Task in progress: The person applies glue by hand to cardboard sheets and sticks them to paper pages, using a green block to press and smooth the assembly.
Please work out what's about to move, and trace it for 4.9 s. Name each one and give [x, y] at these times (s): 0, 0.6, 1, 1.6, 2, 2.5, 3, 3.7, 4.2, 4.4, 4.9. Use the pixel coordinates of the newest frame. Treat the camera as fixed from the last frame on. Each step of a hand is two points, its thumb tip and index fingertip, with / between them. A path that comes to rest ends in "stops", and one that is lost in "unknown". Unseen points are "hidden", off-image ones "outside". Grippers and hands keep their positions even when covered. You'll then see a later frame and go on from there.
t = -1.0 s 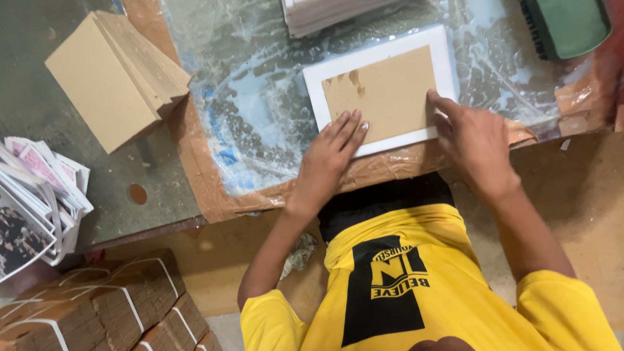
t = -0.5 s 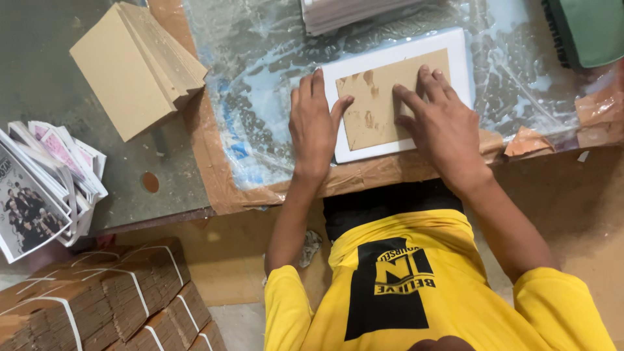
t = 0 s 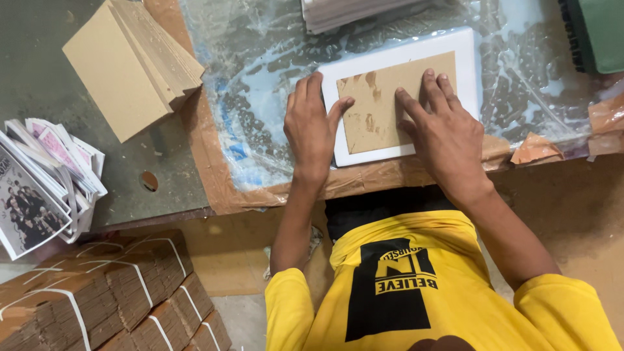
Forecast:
white paper sheet with brown cardboard glued on: [398, 100] [401, 102] [401, 107] [405, 108] [411, 108] [410, 104] [410, 103] [409, 99] [409, 102] [409, 103] [414, 101]
left hand: [352, 102]/[319, 75] [351, 104]/[321, 88] [351, 105]/[314, 75] [352, 102]/[322, 78] [360, 108]/[336, 81] [366, 111]/[337, 88] [366, 113]/[341, 91] [356, 93]/[332, 76] stops

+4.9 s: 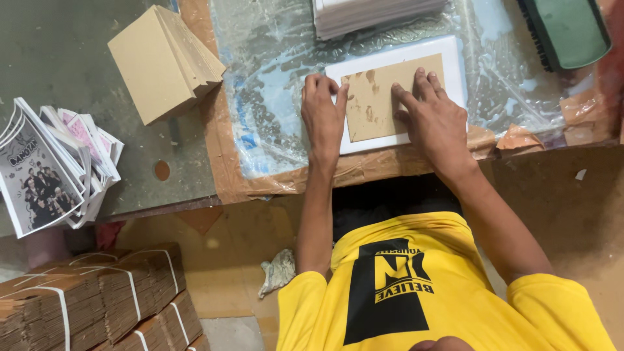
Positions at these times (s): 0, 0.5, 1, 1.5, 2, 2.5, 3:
left hand: [345, 88]/[329, 79] [343, 92]/[327, 84] [344, 117]/[329, 94] [340, 152]/[347, 136] [336, 147]/[340, 142] stops

